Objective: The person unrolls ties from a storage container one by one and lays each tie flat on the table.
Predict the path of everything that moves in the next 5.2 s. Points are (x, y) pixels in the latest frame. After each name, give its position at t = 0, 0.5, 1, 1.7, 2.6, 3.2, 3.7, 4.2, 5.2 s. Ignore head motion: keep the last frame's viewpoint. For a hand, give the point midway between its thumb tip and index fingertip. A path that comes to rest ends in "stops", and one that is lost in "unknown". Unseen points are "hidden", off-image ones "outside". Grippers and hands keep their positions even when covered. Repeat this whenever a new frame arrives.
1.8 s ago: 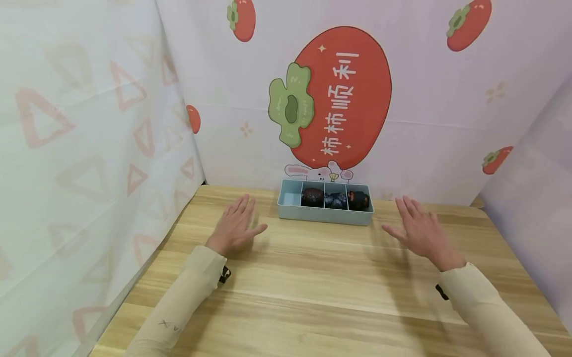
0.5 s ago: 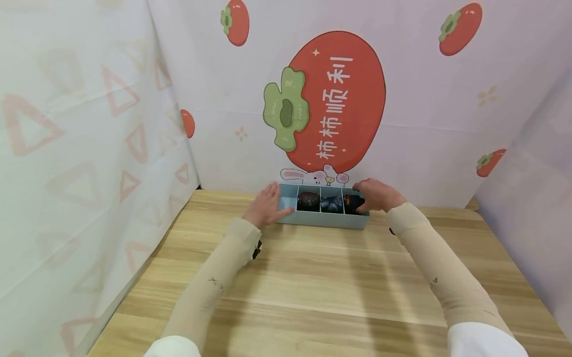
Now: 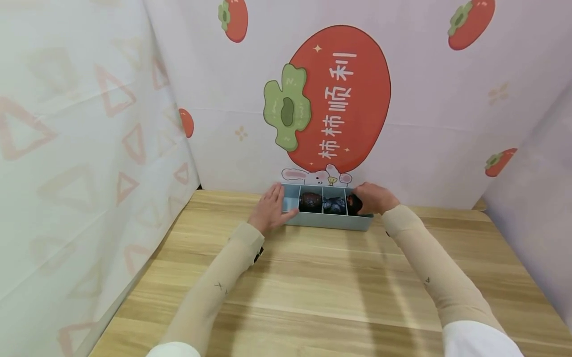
black tie with orange flowers: (354, 204) (352, 204) (352, 204) (352, 202) (358, 187) (356, 194) (339, 219) (321, 241) (317, 261)
right hand: (356, 208) (355, 210) (355, 208) (354, 208) (357, 185) (359, 195) (347, 222) (329, 247) (322, 262)

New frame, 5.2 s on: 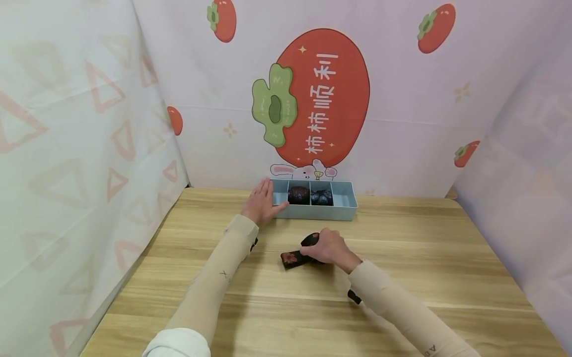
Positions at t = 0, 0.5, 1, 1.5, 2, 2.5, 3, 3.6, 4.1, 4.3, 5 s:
black tie with orange flowers: (307, 249) (309, 250) (314, 251) (321, 249) (320, 253) (318, 254) (320, 253) (322, 253) (322, 253) (321, 253) (317, 252)
left hand: (279, 192) (279, 192) (278, 192) (273, 210) (298, 250) (296, 261) (294, 260) (287, 260) (279, 259) stops
right hand: (311, 250) (315, 251) (322, 252) (335, 248) (320, 236) (317, 243) (324, 242) (334, 241) (345, 242) (346, 242) (334, 242)

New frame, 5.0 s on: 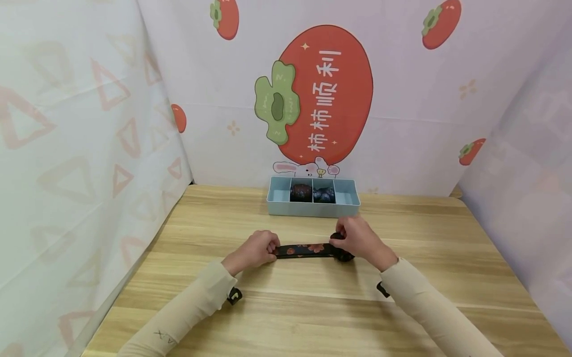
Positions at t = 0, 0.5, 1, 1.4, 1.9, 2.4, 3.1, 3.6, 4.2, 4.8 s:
left hand: (278, 255) (276, 255) (270, 254) (270, 255) (267, 255) (264, 255) (261, 255) (255, 256) stops
right hand: (335, 240) (344, 241) (351, 240) (340, 241) (352, 242) (356, 240) (351, 246) (357, 246) (347, 246) (368, 245)

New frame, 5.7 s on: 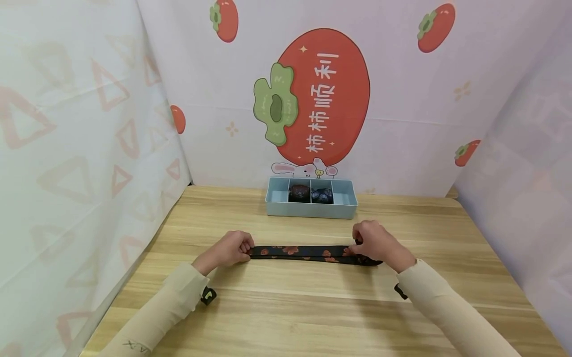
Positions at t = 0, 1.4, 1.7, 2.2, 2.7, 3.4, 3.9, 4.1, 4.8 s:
left hand: (250, 256) (245, 257) (243, 257) (239, 258) (236, 258) (235, 258) (233, 258) (230, 259) (223, 259)
right hand: (354, 247) (366, 249) (375, 249) (377, 247) (381, 252) (375, 253) (395, 251) (403, 251) (392, 253)

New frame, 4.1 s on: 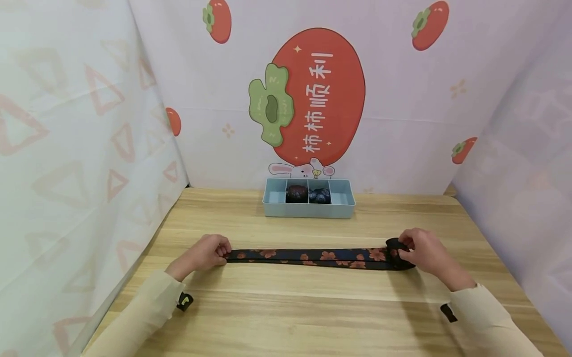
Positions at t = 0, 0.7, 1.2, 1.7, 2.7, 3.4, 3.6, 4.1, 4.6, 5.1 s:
left hand: (227, 261) (220, 261) (214, 261) (210, 261) (203, 262) stops
right hand: (401, 250) (389, 252) (400, 251) (390, 251) (394, 254) (418, 252) (409, 249) (425, 253) (456, 247) (449, 257)

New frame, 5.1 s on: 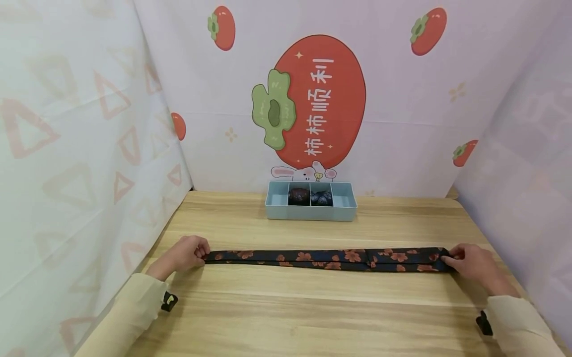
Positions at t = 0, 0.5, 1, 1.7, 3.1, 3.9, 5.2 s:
black tie with orange flowers: (331, 259) (330, 256) (328, 244) (330, 235) stops
left hand: (204, 262) (206, 256) (210, 242) (214, 231) (285, 193) stops
right hand: (452, 259) (448, 256) (443, 246) (437, 233) (320, 195) (321, 202) (318, 201)

